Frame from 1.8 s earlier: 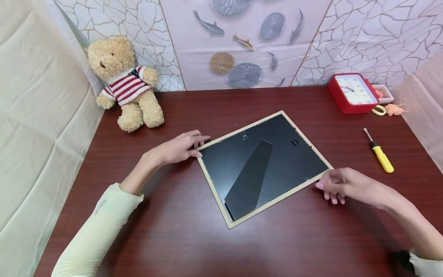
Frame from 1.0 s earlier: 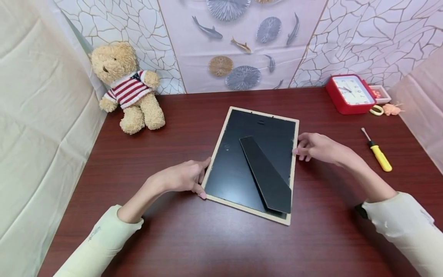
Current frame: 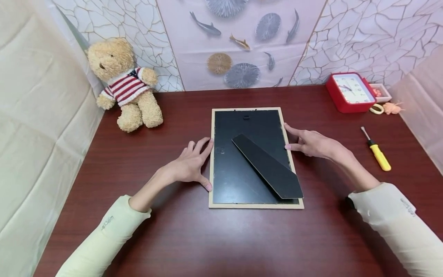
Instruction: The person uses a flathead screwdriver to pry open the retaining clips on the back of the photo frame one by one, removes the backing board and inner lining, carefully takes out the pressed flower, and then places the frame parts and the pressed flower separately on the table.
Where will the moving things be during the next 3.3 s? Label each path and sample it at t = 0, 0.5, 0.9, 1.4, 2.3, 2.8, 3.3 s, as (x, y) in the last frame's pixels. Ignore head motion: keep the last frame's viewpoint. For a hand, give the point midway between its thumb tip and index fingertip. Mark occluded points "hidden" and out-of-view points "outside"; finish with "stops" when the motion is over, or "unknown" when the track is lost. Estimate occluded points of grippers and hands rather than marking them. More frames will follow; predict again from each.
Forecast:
black backing board with stand: (252, 156) (251, 156) (251, 156) (251, 156) (248, 153) (245, 151) (247, 141)
left hand: (217, 164) (217, 160) (218, 157) (219, 151) (221, 147) (219, 135) (215, 129)
right hand: (287, 137) (287, 138) (277, 137) (258, 148) (257, 143) (258, 144) (287, 131)

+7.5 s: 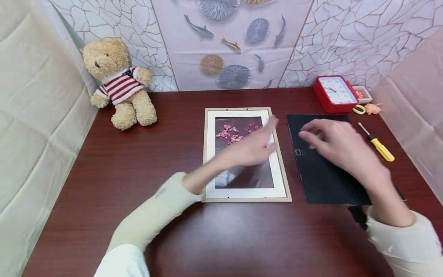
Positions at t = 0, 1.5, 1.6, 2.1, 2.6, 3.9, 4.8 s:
dark pink pressed flower sprig: (253, 129) (253, 129) (253, 129) (247, 134) (248, 133) (280, 101) (298, 96)
left hand: (280, 132) (208, 145) (208, 143) (207, 135) stops
right hand: (304, 134) (259, 157) (256, 158) (258, 158) (259, 159) (291, 121) (307, 105)

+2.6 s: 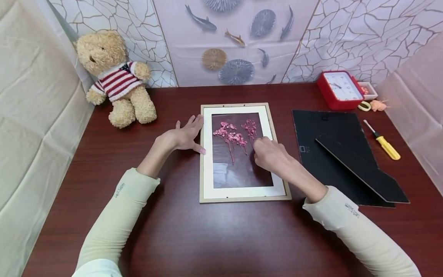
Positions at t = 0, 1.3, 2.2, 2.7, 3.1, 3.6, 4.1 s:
dark pink pressed flower sprig: (251, 132) (286, 98) (303, 92) stops
right hand: (263, 158) (296, 119) (311, 102) unknown

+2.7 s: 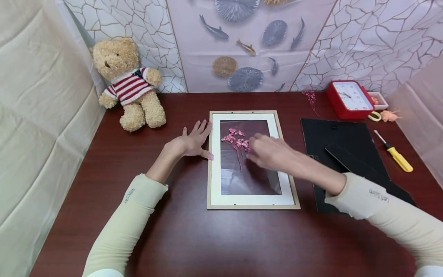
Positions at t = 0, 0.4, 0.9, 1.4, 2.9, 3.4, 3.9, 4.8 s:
small pink pressed flower sprig: (245, 146) (246, 146) (246, 145) (252, 143) (309, 104) stops

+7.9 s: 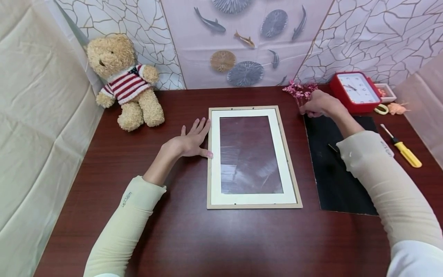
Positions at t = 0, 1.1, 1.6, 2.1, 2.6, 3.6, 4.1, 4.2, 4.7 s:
white rectangular mat: (248, 155) (248, 155) (248, 152) (245, 153) (244, 150) (326, 152) (335, 161) (333, 162) (329, 164)
right hand: (307, 113) (282, 149) (287, 149) (283, 154) (283, 145) (368, 152) (377, 161) (375, 163) (362, 148)

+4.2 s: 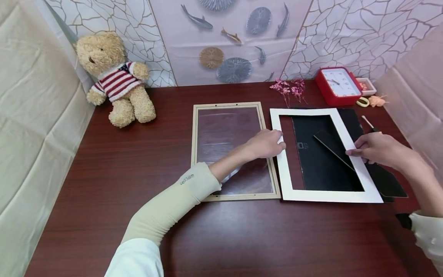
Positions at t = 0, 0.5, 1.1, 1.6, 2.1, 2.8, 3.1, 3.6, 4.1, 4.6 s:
left hand: (285, 144) (281, 138) (195, 123) (196, 132) (191, 131) (194, 128) (197, 129) (199, 133) stops
right hand: (356, 153) (343, 138) (269, 140) (267, 144) (266, 144) (266, 147) (267, 151) (267, 152) (266, 152) (264, 144)

